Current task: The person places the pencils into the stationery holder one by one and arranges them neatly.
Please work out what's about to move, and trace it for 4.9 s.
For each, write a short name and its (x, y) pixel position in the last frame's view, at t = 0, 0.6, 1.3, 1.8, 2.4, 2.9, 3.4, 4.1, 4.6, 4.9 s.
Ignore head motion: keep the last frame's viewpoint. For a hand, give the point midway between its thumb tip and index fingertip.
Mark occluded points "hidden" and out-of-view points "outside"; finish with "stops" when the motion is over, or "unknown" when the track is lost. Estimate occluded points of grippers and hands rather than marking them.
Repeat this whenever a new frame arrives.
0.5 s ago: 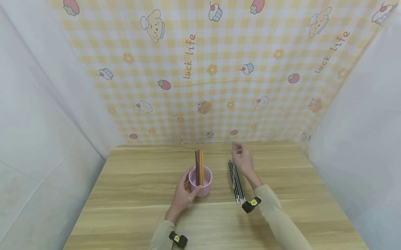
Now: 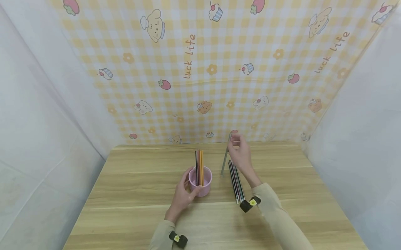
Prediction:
green pencil: (226, 155) (214, 151) (207, 162) (203, 167) stops
right hand: (228, 140) (217, 137) (207, 149) (201, 154) (203, 154) (216, 152) (227, 153) (235, 161) (235, 165) (235, 165)

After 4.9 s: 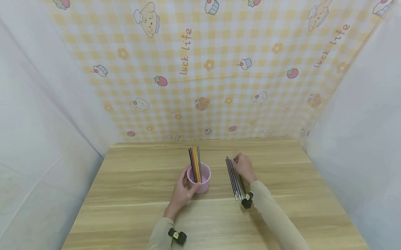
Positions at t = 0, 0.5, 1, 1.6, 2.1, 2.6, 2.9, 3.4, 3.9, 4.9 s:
black and yellow striped pencil: (240, 178) (242, 176) (237, 172) (233, 165) (230, 157) (223, 149) (216, 147) (207, 155) (204, 163) (202, 165)
right hand: (234, 162) (235, 159) (232, 152) (230, 145) (229, 139) (226, 132) (219, 130) (208, 139) (202, 148) (213, 146)

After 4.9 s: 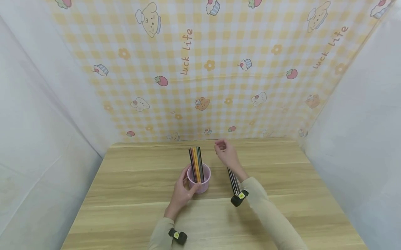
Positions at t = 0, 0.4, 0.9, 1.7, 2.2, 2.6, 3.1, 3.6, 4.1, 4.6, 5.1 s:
green pencil: (236, 179) (236, 179) (236, 179) (237, 179) (239, 179) (242, 179) (243, 179) (243, 176) (243, 173) (241, 166) (235, 160)
right hand: (213, 146) (223, 145) (230, 152) (232, 166) (233, 167) (234, 167) (236, 165) (237, 161) (239, 157) (238, 150) (235, 146)

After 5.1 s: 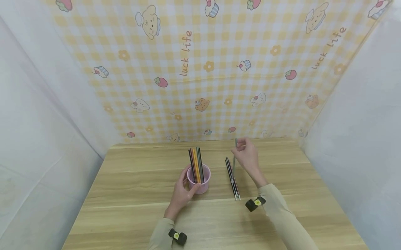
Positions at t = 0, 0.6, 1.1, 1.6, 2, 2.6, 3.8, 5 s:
green pencil: (234, 160) (226, 152) (213, 151) (207, 161) (205, 164) stops
right hand: (234, 146) (229, 140) (216, 140) (206, 150) (204, 155) (205, 155) (226, 157) (229, 165)

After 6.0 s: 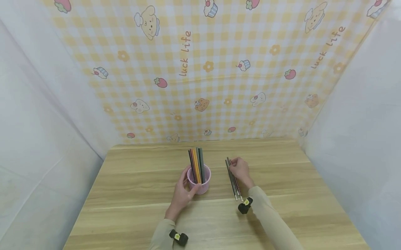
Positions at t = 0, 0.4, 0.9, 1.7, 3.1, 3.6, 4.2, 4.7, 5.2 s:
red and black striped pencil: (236, 180) (236, 179) (234, 174) (226, 170) (208, 155) (206, 162) (205, 164) stops
right hand: (230, 166) (231, 163) (229, 157) (224, 152) (209, 141) (205, 148) (204, 154) (208, 153) (220, 153)

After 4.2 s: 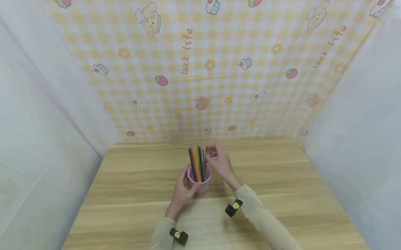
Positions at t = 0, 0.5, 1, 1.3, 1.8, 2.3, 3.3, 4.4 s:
right hand: (204, 153) (209, 151) (220, 152) (225, 153) (229, 158) (230, 165) (231, 164) (228, 157)

